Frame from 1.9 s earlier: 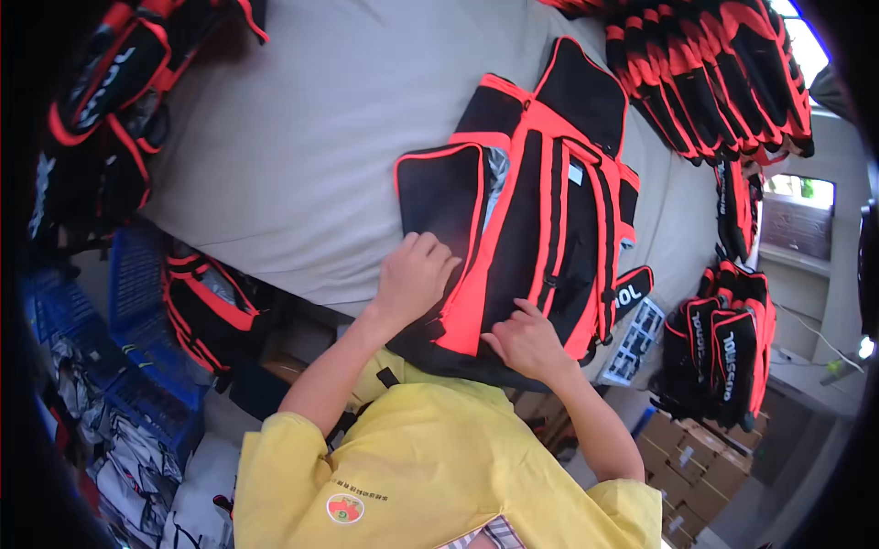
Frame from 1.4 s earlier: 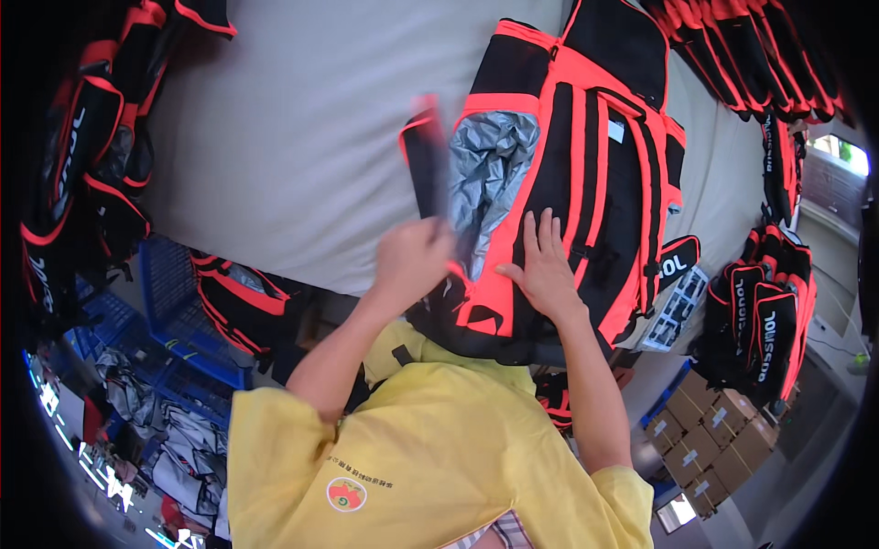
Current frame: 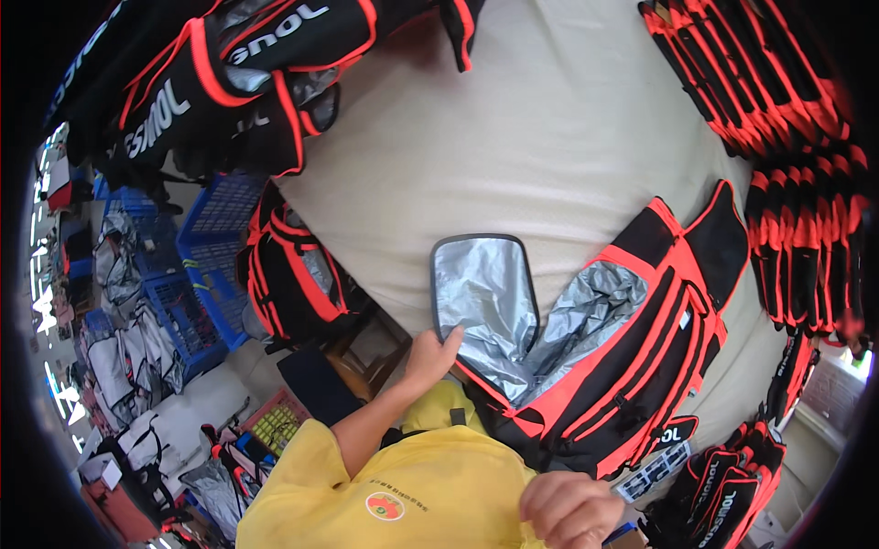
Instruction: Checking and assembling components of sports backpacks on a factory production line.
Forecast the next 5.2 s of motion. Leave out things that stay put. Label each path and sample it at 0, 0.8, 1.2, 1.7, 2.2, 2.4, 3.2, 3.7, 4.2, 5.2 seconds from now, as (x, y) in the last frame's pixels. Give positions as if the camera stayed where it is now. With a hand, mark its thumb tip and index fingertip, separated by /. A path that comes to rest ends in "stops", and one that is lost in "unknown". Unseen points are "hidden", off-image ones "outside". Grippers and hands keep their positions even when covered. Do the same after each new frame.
red and black Rossignol backpack: (632, 350) (632, 353) (632, 350) (639, 354) (631, 348) (630, 349) (632, 352) (633, 345) (609, 308) (627, 354)
left hand: (462, 330)/(452, 344) (459, 322)/(451, 325) (459, 318)/(449, 314) (611, 328)/(596, 296) (617, 314)/(596, 313) (610, 308)/(612, 318) (628, 330)/(616, 326) (616, 272)/(632, 249) (616, 275)/(624, 247) (607, 270)/(622, 244)
right hand: outside/(554, 544) (602, 545)/outside (630, 487)/(632, 490) (662, 360)/(680, 351) (637, 348)/(657, 343) (638, 350)/(657, 344) (627, 349)/(649, 345) (642, 346)/(646, 341) (687, 256)/(689, 255) (679, 356)/(678, 356)

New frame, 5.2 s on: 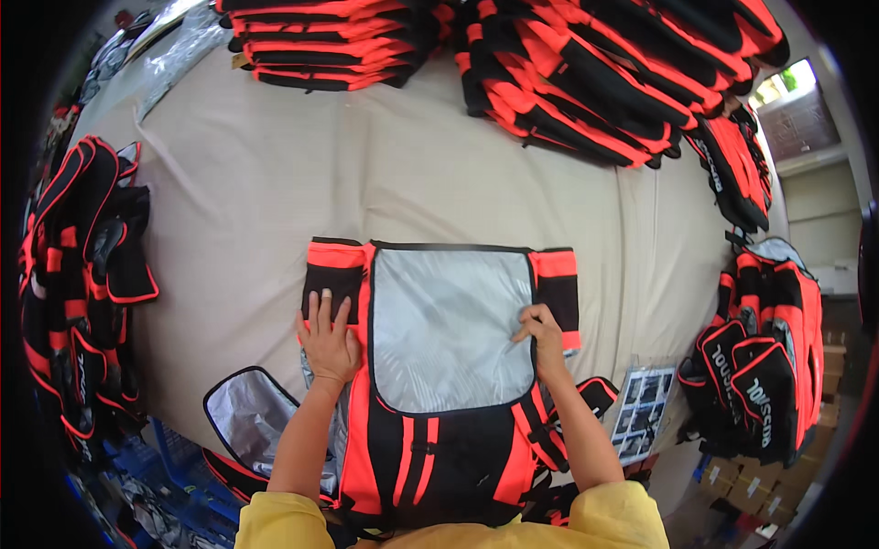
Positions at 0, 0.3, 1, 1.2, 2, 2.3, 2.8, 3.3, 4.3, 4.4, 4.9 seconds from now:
red and black Rossignol backpack: (442, 384) (441, 386) (436, 386) (443, 377) (441, 392) (436, 391) (435, 377) (435, 385) (416, 479) (409, 479) (411, 451)
left hand: (352, 333)/(345, 300) (348, 332)/(345, 300) (342, 329)/(339, 298) (356, 324)/(353, 293) (426, 461)/(399, 418) (344, 327)/(344, 298) (349, 307)/(388, 307) (335, 307)/(379, 314) (326, 430)/(383, 412) (396, 454)/(431, 414) (493, 402)/(490, 383)
right hand: (522, 332)/(520, 333) (518, 332)/(516, 331) (539, 297)/(510, 298) (564, 185)/(567, 178) (537, 406)/(564, 381) (581, 369)/(552, 361) (550, 322)/(520, 323) (539, 317)/(510, 318) (521, 391)/(562, 324) (490, 398)/(532, 332) (456, 512)/(457, 499)

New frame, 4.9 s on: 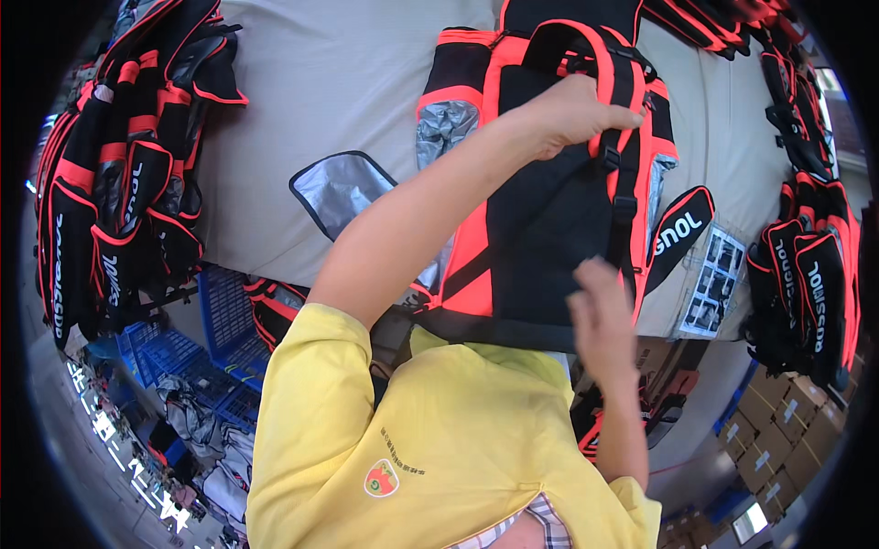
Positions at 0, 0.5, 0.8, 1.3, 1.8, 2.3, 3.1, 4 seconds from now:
red and black Rossignol backpack: (547, 192) (544, 194) (555, 202) (564, 221) (600, 301) (633, 365) (642, 356) (568, 207)
left hand: (635, 124)/(626, 120) (533, 139)/(533, 135) (536, 146)/(529, 136) (432, 320)/(425, 321) (480, 425)/(468, 376) (434, 361)/(444, 353) (440, 370)/(424, 372) (474, 273)/(422, 240)
right hand: (575, 299)/(581, 274) (598, 342)/(612, 330) (592, 332)/(631, 314) (602, 357)/(605, 360) (626, 375)/(622, 368) (673, 433)/(672, 381) (677, 380)/(694, 360) (666, 311)/(664, 297)

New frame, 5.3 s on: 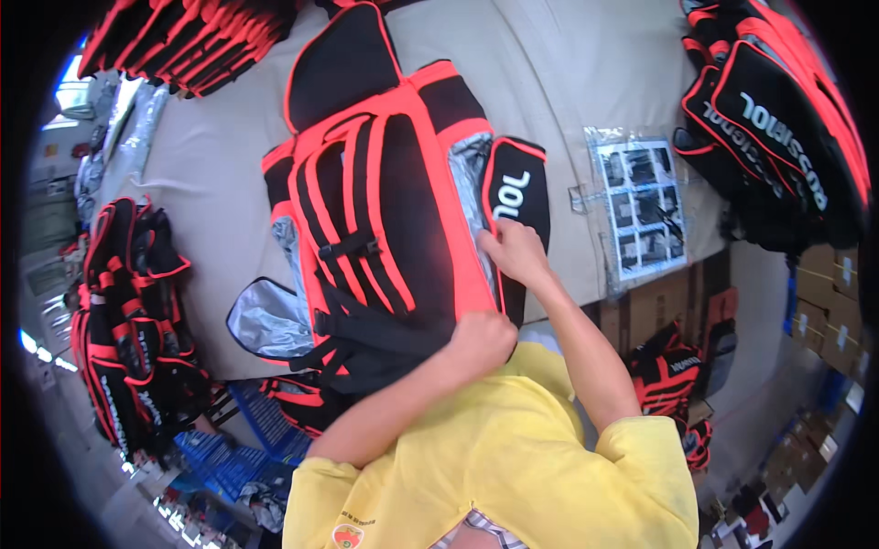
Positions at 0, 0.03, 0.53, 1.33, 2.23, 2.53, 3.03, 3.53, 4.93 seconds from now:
red and black Rossignol backpack: (391, 233) (388, 235) (365, 218) (360, 238) (352, 240) (344, 252) (371, 234) (389, 229) (417, 197)
left hand: (504, 328)/(491, 330) (509, 342)/(495, 344) (455, 251)/(434, 256) (456, 231)/(432, 233) (468, 223)/(466, 239) (442, 229)/(447, 240) (477, 339)/(473, 334) (412, 382)/(404, 349) (341, 360)/(332, 336)
right hand: (481, 239)/(497, 236) (479, 236)/(495, 232) (569, 299)/(567, 300) (594, 274)/(591, 277) (609, 268)/(609, 261) (596, 275)/(594, 268) (617, 256)/(618, 250) (592, 278)/(582, 271) (474, 332)/(472, 332)

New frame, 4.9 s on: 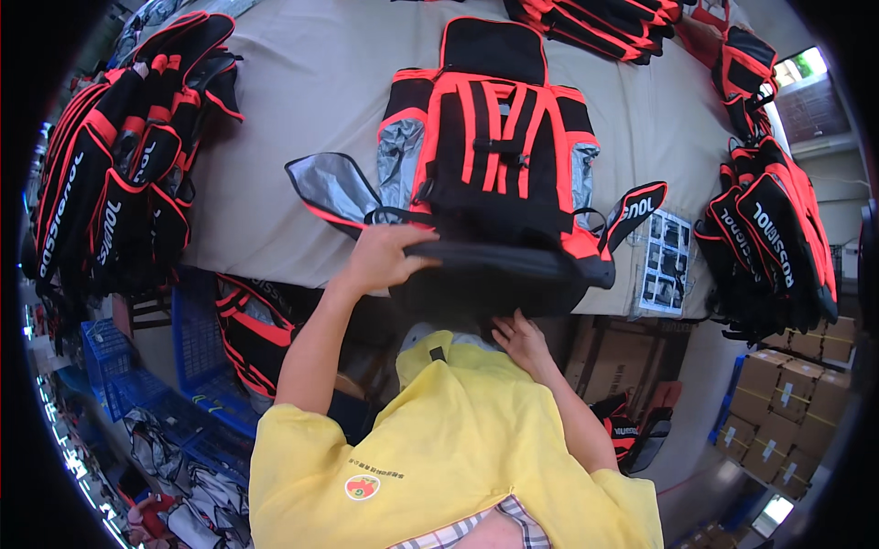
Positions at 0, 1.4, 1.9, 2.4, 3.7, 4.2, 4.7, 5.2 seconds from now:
red and black Rossignol backpack: (492, 185) (590, 62) (499, 177) (499, 177) (503, 182) (501, 175) (505, 172) (507, 182)
left hand: (434, 265)/(435, 238) (525, 226)/(517, 204) (477, 378)/(483, 363) (440, 256)/(434, 216) (451, 299)/(481, 289) (476, 308)/(498, 299) (483, 302)/(493, 297) (477, 319)/(489, 309)
right hand: (522, 308)/(511, 311) (700, 108)/(694, 105) (448, 338)/(458, 304) (585, 300)/(581, 283) (568, 298)/(555, 278) (596, 246)/(585, 222) (498, 186)/(510, 166) (505, 322)/(514, 304)

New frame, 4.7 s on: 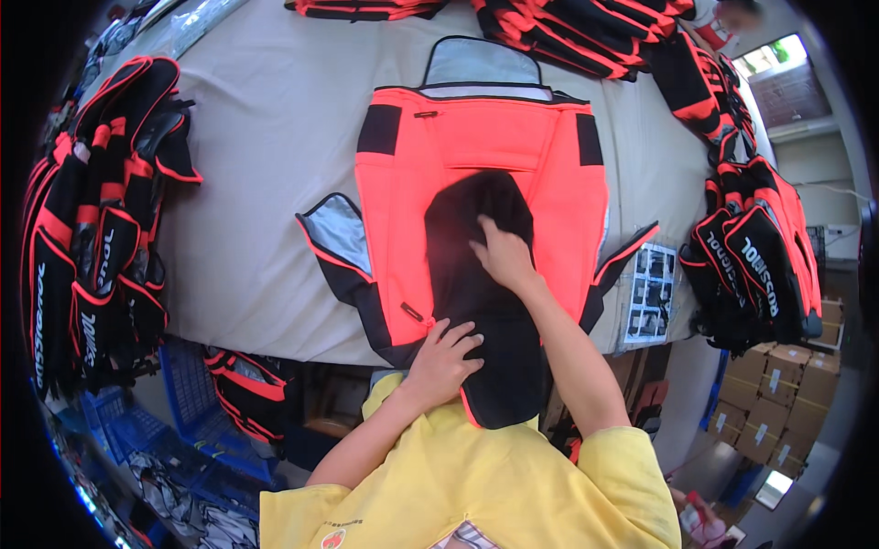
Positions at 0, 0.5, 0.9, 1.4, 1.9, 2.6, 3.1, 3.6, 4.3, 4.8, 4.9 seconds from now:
red and black Rossignol backpack: (481, 226) (484, 241) (475, 232) (480, 234) (483, 217) (474, 210) (474, 200) (475, 199) (485, 222) (482, 233) (476, 232)
left hand: (470, 372)/(479, 365) (465, 386)/(476, 375) (505, 399)/(499, 397) (512, 452)/(503, 447) (506, 187)/(494, 144) (515, 210)/(512, 178) (520, 197)/(513, 168) (439, 121)/(422, 103) (525, 214)/(504, 200) (498, 218)/(478, 208) (490, 207)/(470, 201)
right hand: (474, 244)/(485, 218) (494, 391)/(501, 375) (470, 303)/(472, 290) (446, 254)/(436, 240) (591, 160)/(581, 154) (511, 147)/(508, 130) (522, 124)/(532, 118) (539, 151)/(551, 138) (563, 221)/(580, 225) (523, 246)/(539, 260) (515, 245)/(528, 261)

